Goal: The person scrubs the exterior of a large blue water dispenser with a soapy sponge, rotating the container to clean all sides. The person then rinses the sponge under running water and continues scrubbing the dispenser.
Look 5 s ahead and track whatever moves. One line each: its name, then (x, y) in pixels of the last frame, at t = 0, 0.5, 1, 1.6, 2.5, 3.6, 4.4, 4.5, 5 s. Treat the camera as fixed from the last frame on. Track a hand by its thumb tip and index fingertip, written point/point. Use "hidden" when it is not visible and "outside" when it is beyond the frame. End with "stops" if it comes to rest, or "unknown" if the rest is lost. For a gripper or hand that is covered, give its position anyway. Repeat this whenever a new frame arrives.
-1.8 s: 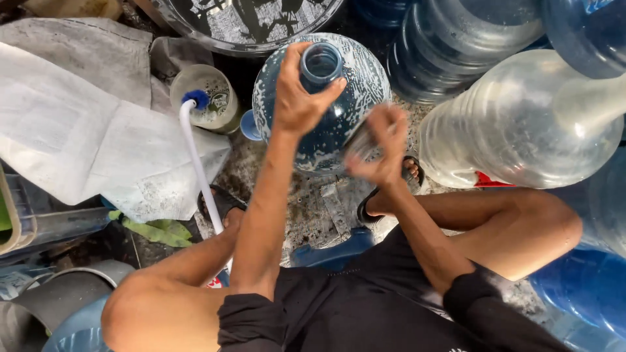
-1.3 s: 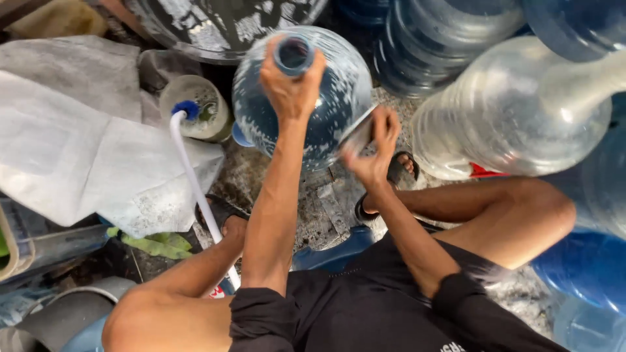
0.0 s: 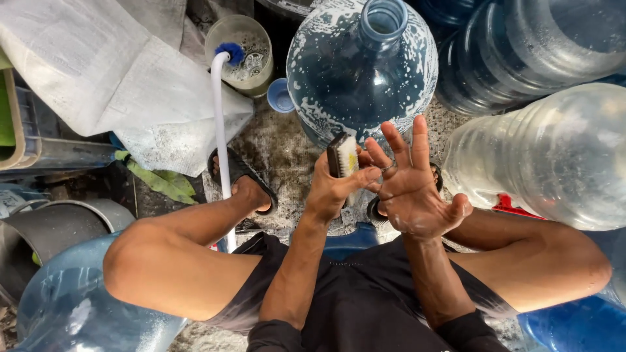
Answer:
soapy blue water jug: (362, 72) (362, 72) (362, 72) (362, 72) (386, 64) (419, 84) (422, 105) (427, 111) (431, 117)
dark hand scrub brush with white bristles: (342, 158) (342, 160) (339, 162) (328, 156) (253, 61) (403, 5) (385, 38) (383, 93) (361, 95)
left hand: (386, 174)/(370, 154) (377, 178)/(362, 161) (374, 183)/(367, 168) (348, 160)/(347, 148) (262, 72)/(257, 68) (408, 38)/outside (395, 52)/(382, 19) (392, 94)/(380, 63) (369, 100)/(362, 77)
right hand: (463, 205)/(422, 118) (427, 228)/(399, 134) (412, 221)/(396, 138) (391, 182)/(390, 128) (428, 25)/(442, 5) (483, 74)/(496, 65) (509, 109)/(525, 95) (528, 118)/(542, 103) (531, 143)/(541, 127)

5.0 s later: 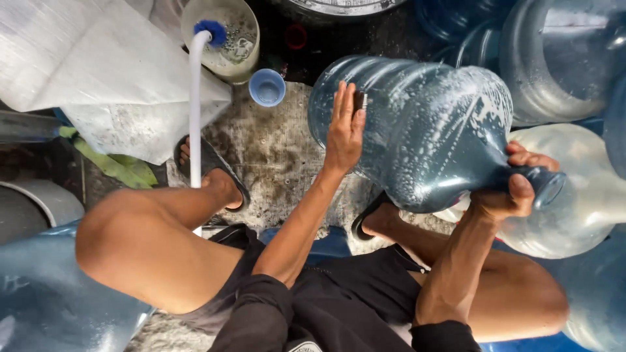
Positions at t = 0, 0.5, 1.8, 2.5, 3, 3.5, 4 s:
soapy blue water jug: (423, 132) (420, 130) (402, 135) (390, 140) (382, 126) (383, 125) (381, 116)
dark hand scrub brush with white bristles: (359, 102) (346, 131) (395, 147) (398, 128) (370, 157) (315, 139) (320, 134)
left hand: (367, 109)/(361, 82) (358, 136)/(353, 115) (403, 152)/(395, 111) (411, 139)/(401, 96) (381, 164)/(360, 128) (332, 140)/(321, 117) (332, 142)/(321, 125)
right hand: (519, 177)/(530, 161) (519, 168)/(530, 157) (535, 155)/(522, 157) (524, 150)/(510, 153) (522, 131)/(510, 139) (515, 132)/(502, 137) (513, 134)/(494, 139)

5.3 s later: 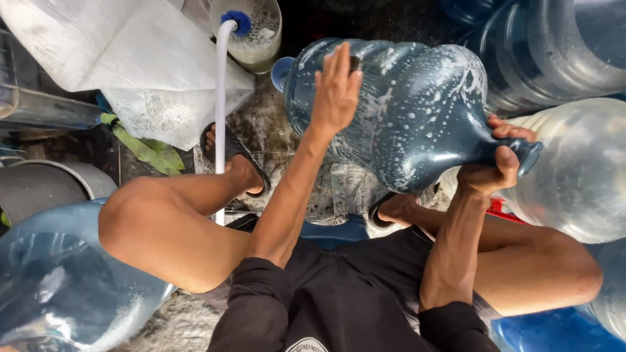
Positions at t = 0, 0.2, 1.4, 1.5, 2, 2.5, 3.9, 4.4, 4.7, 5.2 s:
soapy blue water jug: (399, 112) (398, 117) (397, 116) (394, 132) (390, 125) (387, 131) (388, 112) (389, 98) (377, 126) (390, 103)
dark hand scrub brush with white bristles: (353, 66) (367, 67) (382, 142) (376, 140) (378, 96) (382, 69) (337, 133) (345, 133) (349, 58) (333, 67)
left hand: (356, 69)/(345, 44) (369, 71)/(360, 40) (393, 141)/(382, 106) (387, 129)/(372, 93) (388, 101)/(380, 72) (387, 79)/(382, 49) (345, 139)/(325, 116) (354, 145)/(334, 120) (352, 64)/(344, 42) (335, 70)/(315, 50)
right hand: (502, 150)/(508, 139) (505, 150)/(509, 138) (530, 126)/(521, 128) (526, 130)/(527, 128) (519, 130)/(522, 126) (517, 135)/(503, 130) (516, 122)/(523, 118) (524, 82)/(536, 85) (505, 112)/(524, 107) (522, 84)/(537, 87)

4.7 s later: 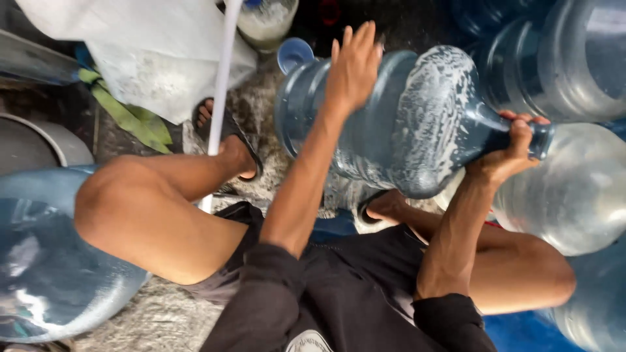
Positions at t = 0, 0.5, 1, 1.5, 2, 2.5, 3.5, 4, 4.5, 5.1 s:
soapy blue water jug: (391, 119) (409, 97) (409, 106) (402, 110) (392, 129) (396, 129) (409, 102) (411, 100) (402, 101) (405, 90)
dark hand scrub brush with white bristles: (374, 45) (357, 52) (372, 57) (389, 61) (399, 58) (410, 54) (408, 70) (422, 55) (414, 57) (389, 142)
left hand: (377, 52)/(370, 28) (358, 56)/(340, 31) (274, 18)/(267, 15) (374, 71)/(372, 47) (386, 62)/(382, 65) (409, 73)/(413, 49) (399, 103)/(406, 72) (417, 90)/(410, 62) (411, 84)/(407, 57) (390, 156)/(388, 131)
right hand: (523, 120)/(540, 117) (543, 95)/(555, 100) (532, 113)/(547, 111) (530, 115)/(543, 119) (513, 147)/(531, 140) (516, 139)/(533, 135) (532, 122)/(529, 127) (528, 116)/(526, 121) (516, 118)/(512, 126) (520, 114)/(513, 123)

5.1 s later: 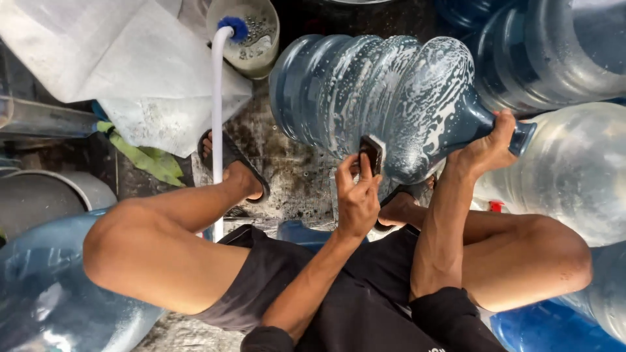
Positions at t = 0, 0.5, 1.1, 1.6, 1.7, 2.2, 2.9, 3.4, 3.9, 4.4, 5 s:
soapy blue water jug: (383, 103) (383, 105) (389, 105) (381, 119) (375, 124) (373, 120) (371, 146) (380, 136) (383, 121) (385, 123) (374, 136)
dark hand scrub brush with white bristles: (372, 155) (373, 116) (375, 155) (376, 154) (383, 117) (376, 127) (369, 165) (364, 152) (369, 156) (360, 150) (354, 77)
left hand: (376, 169)/(368, 146) (378, 130)/(373, 107) (382, 171)/(370, 147) (377, 161)/(370, 133) (381, 126)/(379, 97) (377, 136)/(374, 109) (381, 182)/(366, 157) (371, 153)/(361, 127) (373, 162)/(365, 139) (363, 157)/(354, 135) (355, 97)/(351, 82)
right hand: (501, 112)/(496, 122) (496, 117)/(492, 131) (518, 105)/(518, 111) (517, 122)/(516, 120) (511, 130)/(514, 127) (508, 127)/(515, 119) (508, 134)/(501, 138) (518, 136)/(515, 140) (517, 134)/(508, 139) (517, 131)/(512, 137) (506, 147)/(513, 145)

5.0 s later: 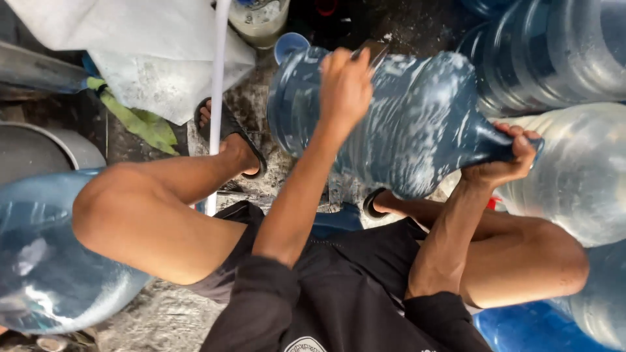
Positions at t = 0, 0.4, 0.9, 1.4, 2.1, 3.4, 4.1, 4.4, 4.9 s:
soapy blue water jug: (383, 119) (391, 119) (390, 118) (388, 126) (384, 114) (357, 86) stops
dark hand scrub brush with white bristles: (370, 54) (337, 78) (340, 66) (351, 58) (359, 63) (340, 44) (340, 44) (336, 43) (352, 56)
left hand: (368, 76)/(366, 60) (348, 97)/(352, 92) (348, 84)/(347, 79) (355, 73)/(349, 79) (353, 71)/(349, 46) (335, 58)/(332, 39) (336, 56)/(332, 37) (335, 57)/(330, 38) (343, 69)/(346, 45)
right hand: (519, 140)/(525, 138) (511, 153)/(523, 139) (512, 151)/(514, 134) (517, 157)/(514, 134) (517, 65)/(517, 66) (402, 206)/(394, 205) (401, 207)/(395, 201) (398, 205)/(394, 199) (443, 67)/(453, 47)

